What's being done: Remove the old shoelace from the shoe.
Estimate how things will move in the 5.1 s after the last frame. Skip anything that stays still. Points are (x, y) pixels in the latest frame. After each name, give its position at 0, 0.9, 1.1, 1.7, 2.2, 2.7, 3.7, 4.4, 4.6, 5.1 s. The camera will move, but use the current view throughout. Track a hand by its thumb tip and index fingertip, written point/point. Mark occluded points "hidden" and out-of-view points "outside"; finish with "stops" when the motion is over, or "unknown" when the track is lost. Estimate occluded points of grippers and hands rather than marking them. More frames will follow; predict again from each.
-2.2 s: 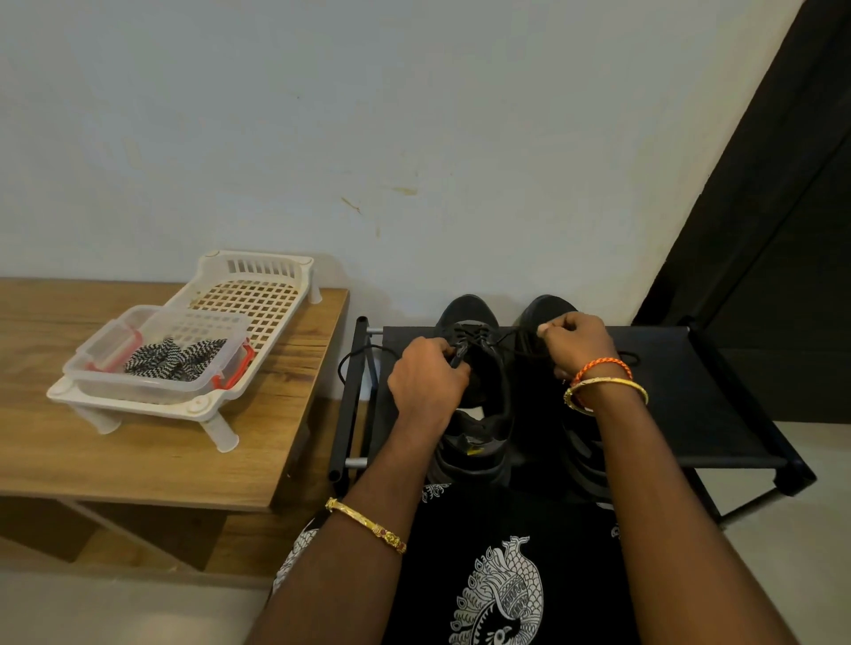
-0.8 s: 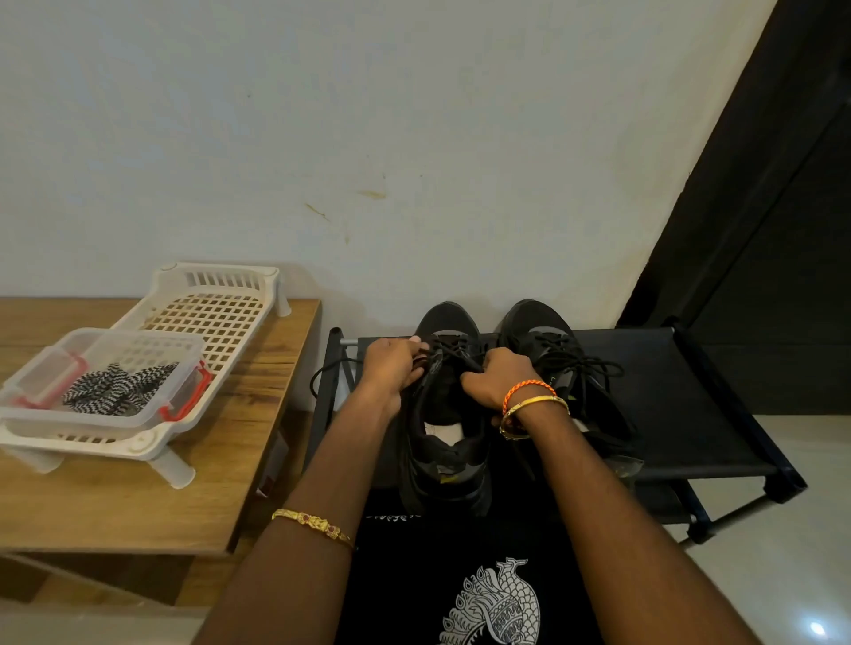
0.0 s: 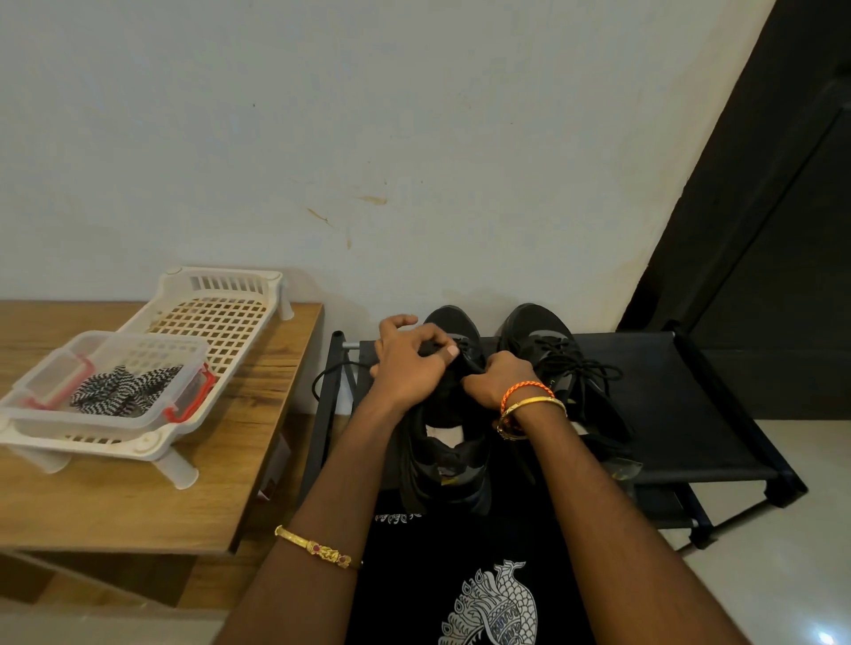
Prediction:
black shoelace: (463, 351) (463, 350) (452, 340) (465, 353) (443, 342) (464, 353) (463, 352) (437, 352) (439, 351) (452, 348)
left hand: (454, 348)/(456, 348) (455, 345)/(457, 344) (435, 309)/(436, 307) (460, 354)/(459, 349) (406, 304)/(409, 305) (455, 357)/(459, 357) (454, 363)/(458, 363) (447, 380)/(413, 361) (439, 380)/(430, 378) (430, 373)/(428, 356)
right hand: (466, 378)/(476, 380) (465, 381)/(479, 382) (464, 380)/(481, 379) (469, 384)/(482, 386) (470, 384)/(484, 382) (467, 382)/(481, 388) (466, 384)/(480, 391) (454, 362)/(450, 343) (456, 356)/(451, 350) (478, 338)/(477, 339)

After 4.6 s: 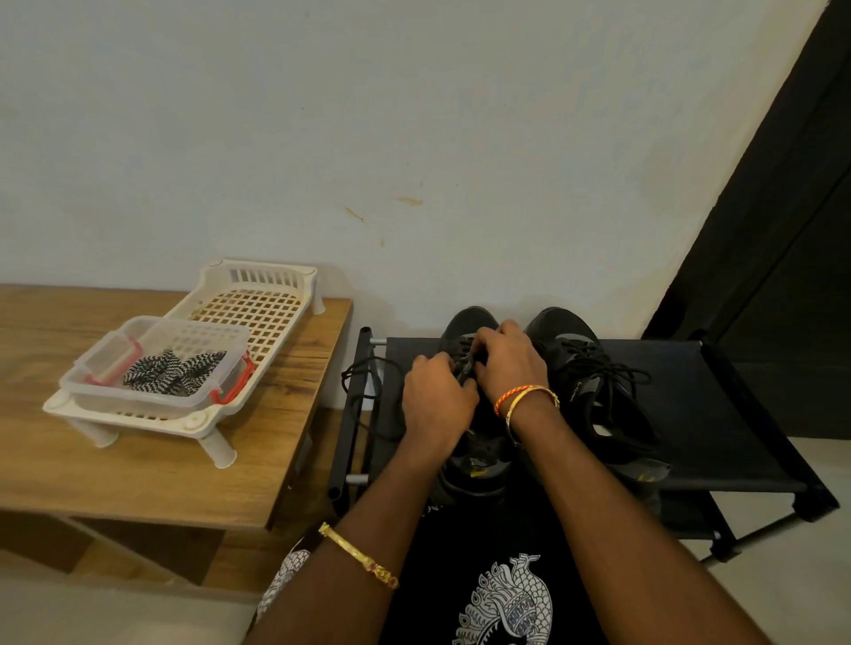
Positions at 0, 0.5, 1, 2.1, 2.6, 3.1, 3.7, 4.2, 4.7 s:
left hand: (467, 376)/(457, 374) (458, 369)/(456, 353) stops
right hand: (483, 354)/(478, 349) (505, 338)/(504, 338) (469, 364)/(466, 357) (484, 355)/(478, 362) (524, 313)/(514, 318) (478, 360)/(471, 362) (486, 343)/(480, 346) (503, 349)/(498, 355) (542, 320)/(543, 319)

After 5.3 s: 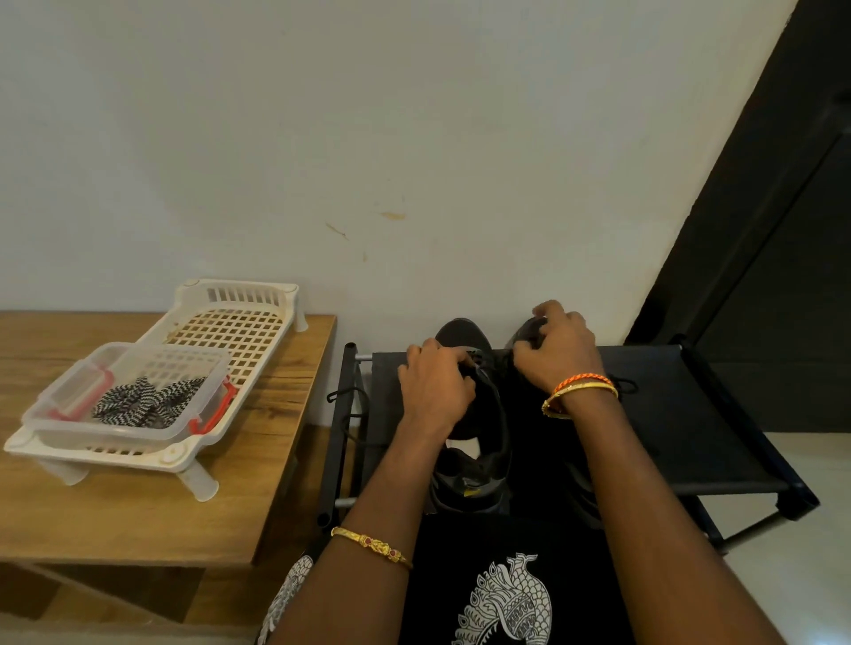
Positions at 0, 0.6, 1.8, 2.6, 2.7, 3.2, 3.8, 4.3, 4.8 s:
black shoelace: (481, 356) (475, 360) (466, 346) (479, 356) (473, 348) (480, 363) (463, 351) (479, 361) (465, 357)
left hand: (467, 369)/(470, 354) (474, 367)/(476, 365) (441, 322)/(448, 319) (475, 336)/(480, 343) (463, 323)/(470, 322) (478, 364)/(478, 364) (431, 320)/(440, 318) (474, 361)/(478, 362) (440, 339)/(444, 334)
right hand: (512, 347)/(518, 320) (480, 370)/(492, 377) (487, 376)/(494, 385) (487, 379)/(494, 388) (487, 381)/(494, 387) (488, 385)/(498, 386) stops

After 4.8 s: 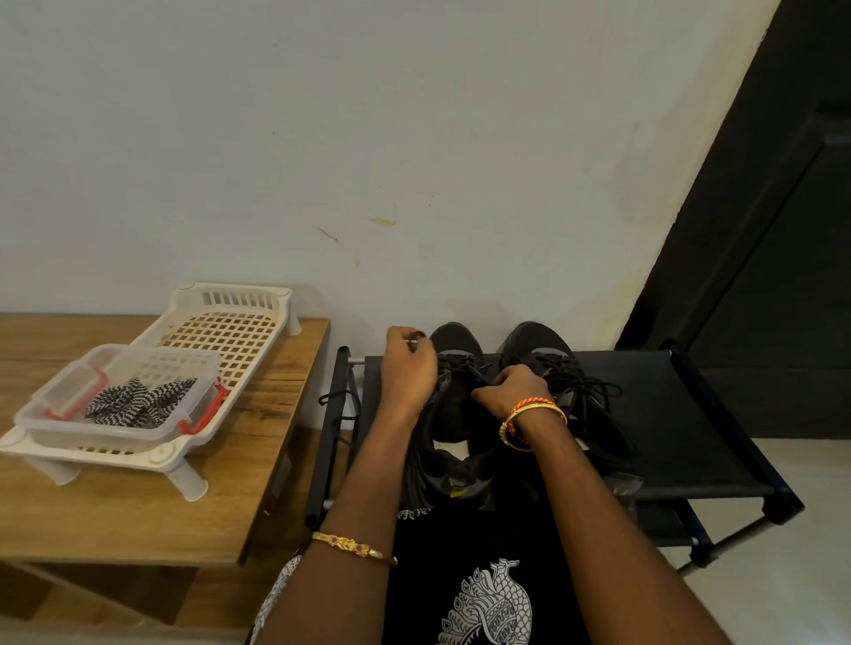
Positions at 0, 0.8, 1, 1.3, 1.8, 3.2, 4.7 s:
left hand: (429, 343)/(433, 338) (403, 348)/(397, 355) (415, 361)/(383, 345) (453, 394)/(438, 385) (437, 386)/(436, 371) (435, 386)/(434, 364) (434, 386)/(435, 363)
right hand: (477, 392)/(488, 396) (478, 392)/(492, 392) (469, 383)/(481, 372) (459, 368)/(454, 357) (471, 346)/(472, 358) (462, 358)/(455, 362) (496, 327)/(491, 333)

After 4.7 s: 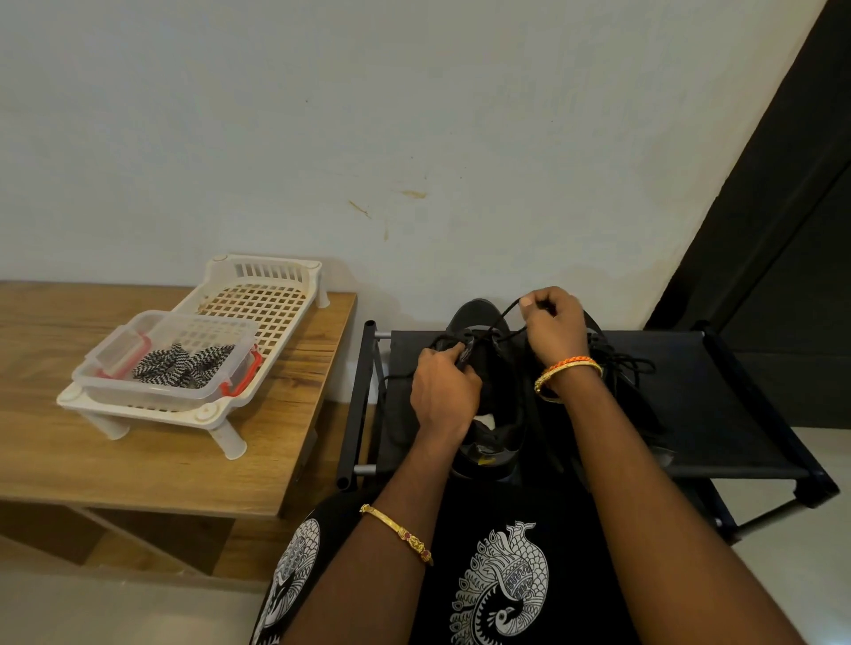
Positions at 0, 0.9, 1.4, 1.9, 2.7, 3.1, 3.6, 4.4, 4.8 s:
left hand: (462, 359)/(463, 337) (464, 363)/(463, 339) (464, 360)/(463, 336) (471, 362)/(466, 343) (479, 346)/(489, 331) (478, 359)/(494, 344) (454, 324)/(461, 325) (494, 324)/(500, 327) (454, 293)/(457, 294)
right hand: (526, 301)/(521, 307) (508, 327)/(504, 332) (500, 319)/(510, 326) (534, 312)/(532, 298) (496, 365)/(503, 353) (499, 357)/(509, 353) (504, 360)/(513, 359) stops

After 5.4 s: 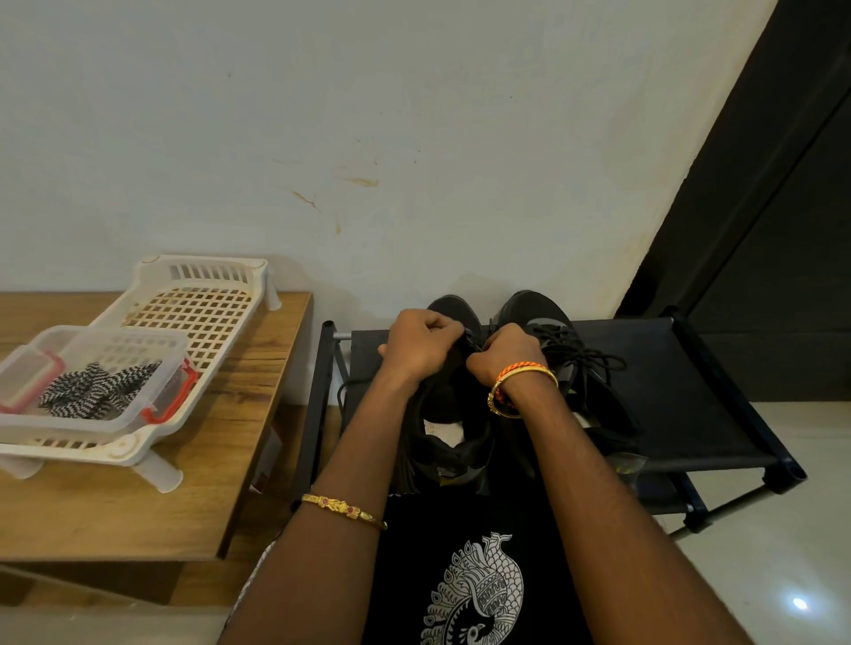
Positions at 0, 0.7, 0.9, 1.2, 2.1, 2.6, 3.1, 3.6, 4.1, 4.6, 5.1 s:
black shoelace: (464, 334) (463, 336) (462, 335) (431, 312) (467, 331) (453, 331) (468, 334) (423, 302) (439, 334) (444, 329) (448, 324)
left hand: (464, 323)/(470, 335) (456, 333)/(459, 335) (454, 330)/(456, 341) (397, 289)/(397, 293) (454, 322)/(452, 323) (420, 289)/(427, 290) (462, 336)/(463, 335) (423, 303)/(422, 312) (446, 355)/(425, 341) (435, 354)/(433, 357) (434, 354)/(436, 340)
right hand: (473, 359)/(482, 360) (470, 356)/(482, 358) (471, 355)/(482, 358) (476, 353)/(485, 355) (481, 355)/(486, 367) (479, 354)/(482, 357) (477, 354)/(483, 363) (478, 354)/(484, 358) (459, 337)/(448, 328) (465, 319)/(461, 326) (468, 322)/(461, 314)

